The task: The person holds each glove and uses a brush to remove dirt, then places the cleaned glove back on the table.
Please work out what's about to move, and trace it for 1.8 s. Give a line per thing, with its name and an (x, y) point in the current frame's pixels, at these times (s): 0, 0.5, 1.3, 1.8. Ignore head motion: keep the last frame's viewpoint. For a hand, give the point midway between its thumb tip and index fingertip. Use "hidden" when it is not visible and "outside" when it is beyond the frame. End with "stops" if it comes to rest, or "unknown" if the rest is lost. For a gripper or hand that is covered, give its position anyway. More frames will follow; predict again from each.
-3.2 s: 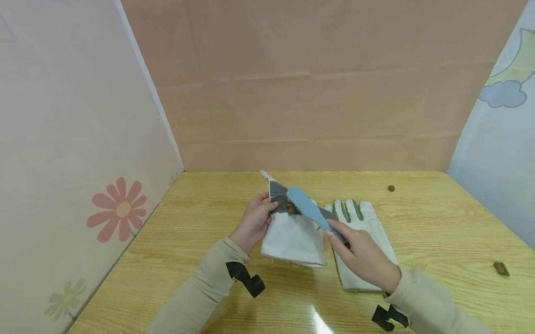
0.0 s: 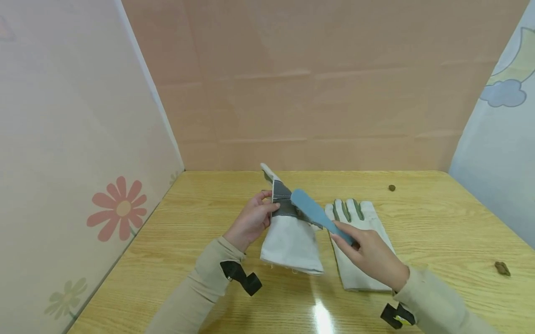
white and grey work glove: (291, 225) (286, 220) stops
left hand: (283, 199) (278, 196) (275, 196) (272, 195)

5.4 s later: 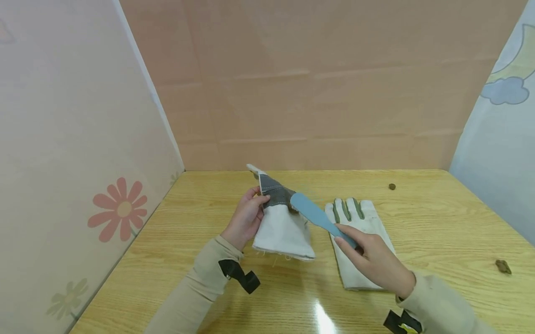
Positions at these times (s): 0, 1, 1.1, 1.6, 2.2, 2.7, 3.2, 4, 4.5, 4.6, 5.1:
light blue brush: (318, 217) (320, 217) (321, 217) (321, 212) (321, 218) (322, 220) (317, 224) (329, 208) (328, 219) (324, 218) (321, 221)
left hand: (274, 194) (283, 204) (282, 203) (284, 202) (281, 200) (281, 199) (279, 200) (280, 203) stops
right hand: (339, 235) (340, 234) (341, 235) (341, 228) (341, 237) (342, 238) (342, 240) (348, 227) (345, 239) (342, 238) (339, 240)

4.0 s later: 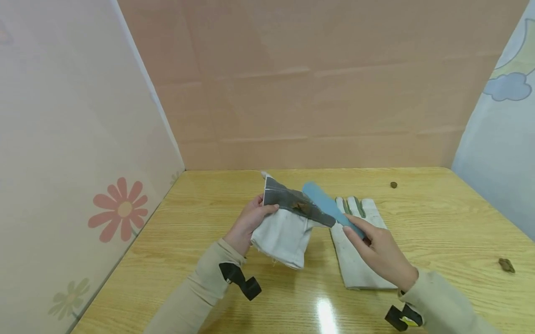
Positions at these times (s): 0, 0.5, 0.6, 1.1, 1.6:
light blue brush: (330, 207) (329, 218) (325, 217) (322, 220) (332, 208)
right hand: (350, 226) (347, 238) (343, 237) (340, 239) (351, 228)

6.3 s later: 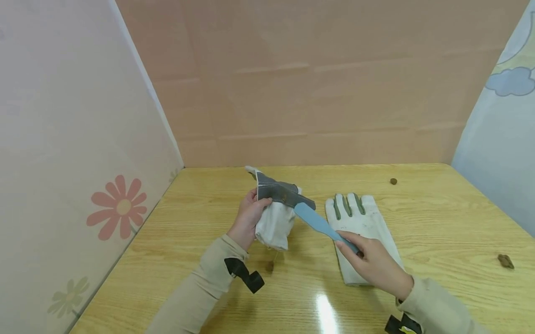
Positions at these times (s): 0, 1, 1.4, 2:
white and grey work glove: (278, 209) (278, 211) (286, 217) (289, 221)
left hand: (273, 195) (282, 193) (290, 199) (301, 208)

